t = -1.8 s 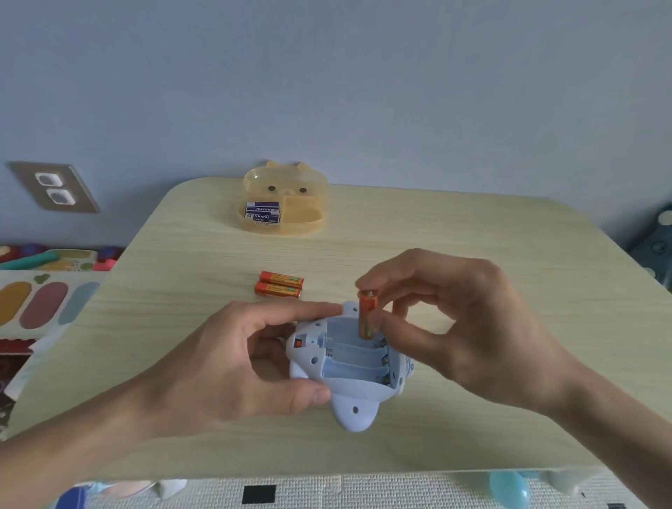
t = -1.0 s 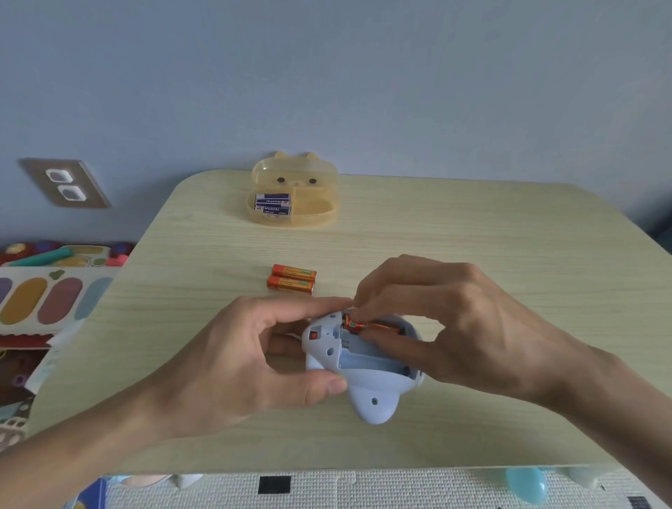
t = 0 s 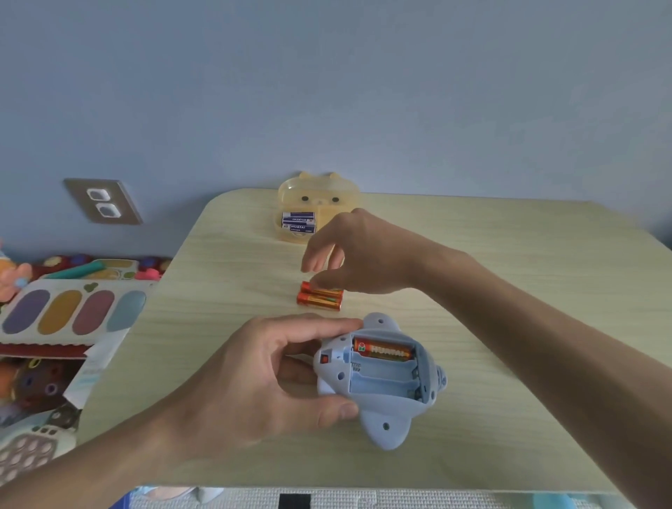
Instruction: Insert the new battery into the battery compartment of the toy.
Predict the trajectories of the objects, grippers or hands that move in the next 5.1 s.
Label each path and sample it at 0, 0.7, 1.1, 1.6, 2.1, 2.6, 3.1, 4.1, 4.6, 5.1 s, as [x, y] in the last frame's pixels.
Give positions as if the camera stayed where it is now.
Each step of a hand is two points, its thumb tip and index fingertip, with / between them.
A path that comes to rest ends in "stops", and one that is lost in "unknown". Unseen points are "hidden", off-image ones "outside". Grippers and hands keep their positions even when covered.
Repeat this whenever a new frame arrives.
orange AA battery: [321, 290] [392, 280] [409, 350] [393, 362] [386, 369] [391, 375] [387, 376] [378, 371] [374, 369] [396, 370]
orange AA battery: [318, 301] [318, 301] [318, 301] [318, 301] [318, 301] [318, 301] [312, 300] [383, 384] [369, 389] [387, 388]
right hand: [313, 275]/[306, 267] [391, 276]/[379, 261] [415, 360]/[421, 338] [407, 380]/[407, 362] [387, 389]/[402, 391] [403, 306]/[409, 313] [308, 305]/[303, 290] [384, 380]/[371, 368] [387, 375]/[371, 374] [455, 395]/[417, 371]

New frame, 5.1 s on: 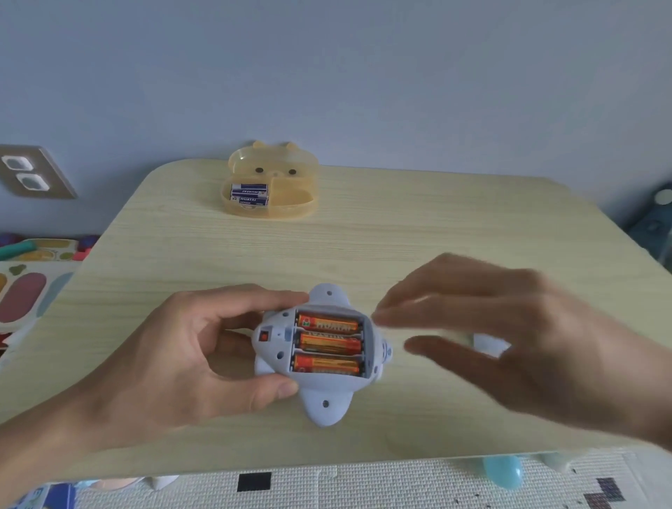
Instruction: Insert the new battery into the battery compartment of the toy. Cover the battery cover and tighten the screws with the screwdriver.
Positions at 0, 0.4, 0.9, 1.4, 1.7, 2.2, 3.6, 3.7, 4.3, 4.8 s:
light blue toy airplane: [322, 351] [324, 348] [328, 348] [330, 347] [331, 348] [330, 349] [333, 332] [335, 334] [337, 338] [341, 339]
light blue battery cover: [494, 342] [494, 342] [444, 276] [324, 315] [345, 326] [343, 331] [346, 320] [350, 322] [354, 329] [358, 331]
small black screwdriver: [463, 295] [463, 295] [463, 295] hidden hidden hidden [442, 290] [448, 258] [411, 269] [356, 284]
left hand: [290, 390]/[309, 295] [304, 389]/[309, 289] [305, 393]/[313, 295] [301, 372]/[311, 315] [304, 376]/[321, 297] [301, 310]/[325, 297] [304, 368]/[317, 280] [307, 368]/[319, 280] [312, 370]/[312, 292] [320, 372]/[321, 290]
right hand: [392, 368]/[357, 345] [524, 396]/[489, 317] [449, 328]/[446, 256] [331, 361]/[328, 294] [353, 369]/[346, 305] [351, 383]/[343, 317] [468, 290]/[467, 291] [476, 269]/[477, 269] unknown

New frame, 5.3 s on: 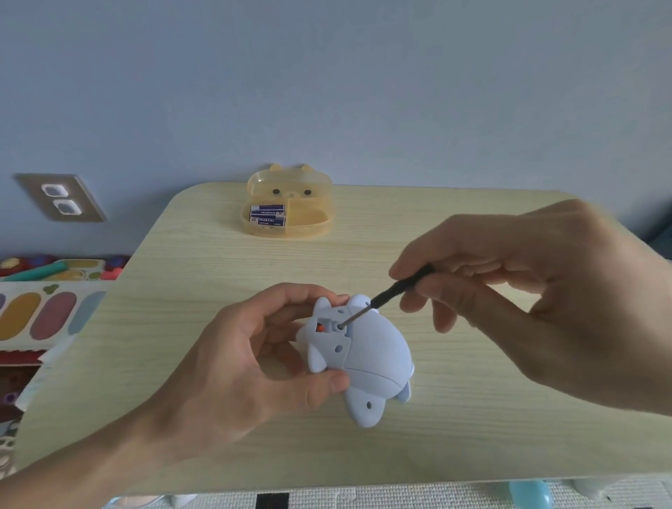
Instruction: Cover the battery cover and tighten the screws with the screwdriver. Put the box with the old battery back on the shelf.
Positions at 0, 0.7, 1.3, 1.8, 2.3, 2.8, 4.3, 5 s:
light blue toy airplane: [359, 356] [359, 354] [357, 353] [351, 331] [351, 329] [355, 328] [204, 197] [197, 192]
light blue battery cover: [377, 347] [377, 347] [375, 346] [367, 322] [364, 319] [367, 316] [208, 191] hidden
small black screwdriver: [385, 297] [377, 304] [400, 293] [480, 283] [476, 303] [475, 301] hidden hidden
left hand: [342, 384]/[340, 304] [343, 385]/[342, 304] [342, 385]/[339, 306] [333, 362]/[333, 281] [325, 364]/[340, 290] [333, 357]/[343, 287] [181, 197]/[188, 171] [261, 157]/[261, 150]
right hand: [421, 276]/[397, 281] [381, 278]/[391, 302] [423, 282]/[400, 295] [492, 291]/[496, 294] [493, 318]/[498, 318] [486, 315]/[489, 306] [309, 242]/[340, 180] [309, 228]/[321, 205]

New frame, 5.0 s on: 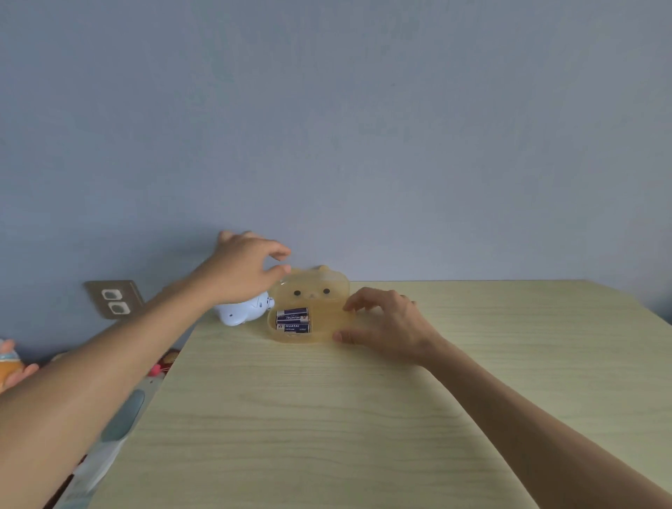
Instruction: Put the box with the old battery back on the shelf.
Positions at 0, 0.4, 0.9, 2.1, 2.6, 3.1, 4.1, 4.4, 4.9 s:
small black screwdriver: hidden [518, 422] [518, 422] [518, 422] [516, 286] hidden hidden hidden hidden
yellow bear-face plastic box: [310, 307] [359, 319] [383, 333] [388, 346] [380, 287] hidden hidden hidden hidden
left hand: [291, 265]/[291, 256] [326, 284]/[319, 292] [342, 293]/[339, 296] [391, 378]/[378, 313] [386, 325]/[370, 268] unknown
right hand: [335, 332]/[346, 306] [391, 350]/[403, 334] [417, 326]/[417, 280] [519, 444]/[514, 401] [538, 304]/[539, 308] unknown

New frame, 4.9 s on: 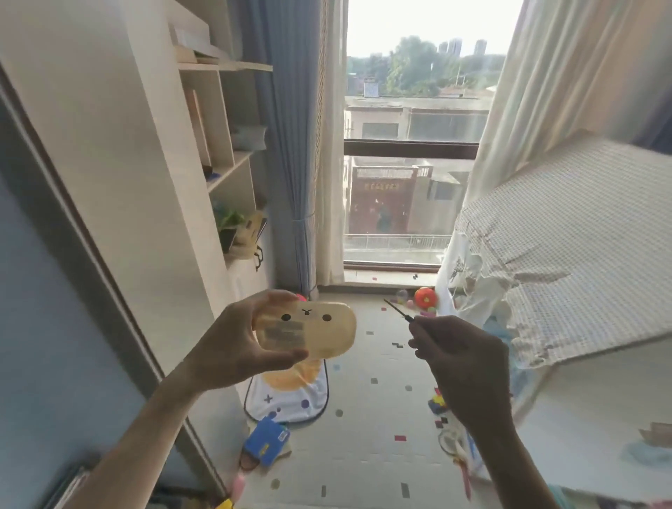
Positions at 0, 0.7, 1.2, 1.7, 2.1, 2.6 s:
small black screwdriver: [405, 316] [385, 164] [347, 137] [288, 123] [252, 133] [243, 143]
yellow bear-face plastic box: [304, 330] [340, 181] [314, 151] [264, 137] [239, 147] [233, 155]
left hand: [305, 355]/[299, 300] [339, 189]/[333, 170] [315, 158]/[308, 143] [270, 141]/[257, 133] [245, 149]/[230, 144] [238, 156]/[224, 153]
right hand: [413, 330]/[413, 323] [388, 173]/[389, 168] [351, 144]/[350, 141] [290, 130]/[289, 126] [248, 137]/[247, 138] [242, 146]/[243, 149]

